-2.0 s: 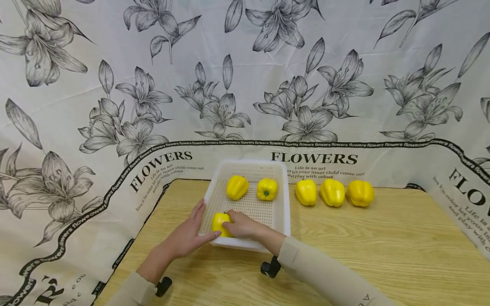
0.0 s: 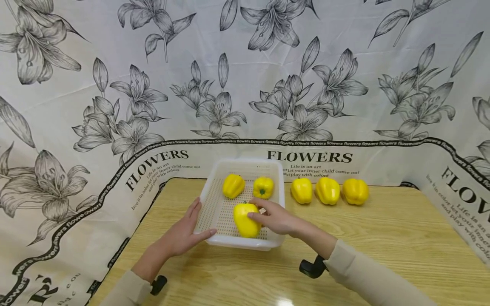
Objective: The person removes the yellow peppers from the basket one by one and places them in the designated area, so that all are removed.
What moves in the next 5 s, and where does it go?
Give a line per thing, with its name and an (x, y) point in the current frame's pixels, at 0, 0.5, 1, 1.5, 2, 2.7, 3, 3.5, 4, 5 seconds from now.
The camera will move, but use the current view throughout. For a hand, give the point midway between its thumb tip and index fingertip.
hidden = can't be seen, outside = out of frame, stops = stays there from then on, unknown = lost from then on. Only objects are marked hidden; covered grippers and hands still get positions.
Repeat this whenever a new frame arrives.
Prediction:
yellow bell pepper: (247, 220) (255, 220) (265, 222) (282, 211) (300, 211) (306, 221) stops
right hand: (256, 208) (263, 207) (271, 209) (291, 200) (310, 201) (315, 210) (316, 210) (319, 202) (304, 190) (275, 182)

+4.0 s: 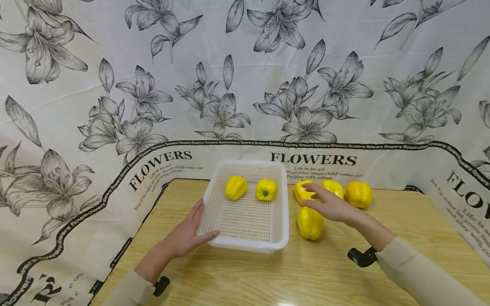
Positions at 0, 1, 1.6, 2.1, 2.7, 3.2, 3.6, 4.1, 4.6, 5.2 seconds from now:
yellow bell pepper: (266, 190) (266, 190) (266, 190) (264, 190) (261, 194) (258, 192) (259, 182) (266, 175) (272, 183) (296, 192)
right hand: (308, 192) (279, 184) (275, 186) (269, 188) (267, 191) (264, 188) (268, 177) (278, 170) (283, 177) (309, 183)

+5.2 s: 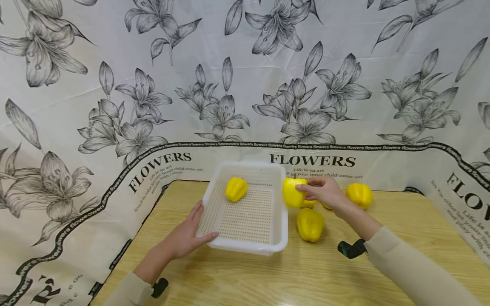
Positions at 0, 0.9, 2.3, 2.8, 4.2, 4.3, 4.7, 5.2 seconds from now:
yellow bell pepper: (295, 192) (329, 201) (339, 225) stops
right hand: (308, 183) (343, 195) (349, 213) (349, 212) (308, 185) (304, 185) (287, 181) (259, 174)

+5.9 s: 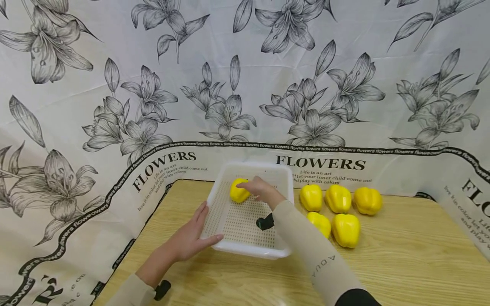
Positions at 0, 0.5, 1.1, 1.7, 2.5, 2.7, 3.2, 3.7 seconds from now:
yellow bell pepper: (240, 190) (237, 192) (235, 193) (236, 193) (307, 204) (323, 205) (368, 214) (383, 225)
right hand: (254, 182) (245, 186) (245, 188) (247, 188) (316, 195) (332, 197) (377, 204) (394, 217)

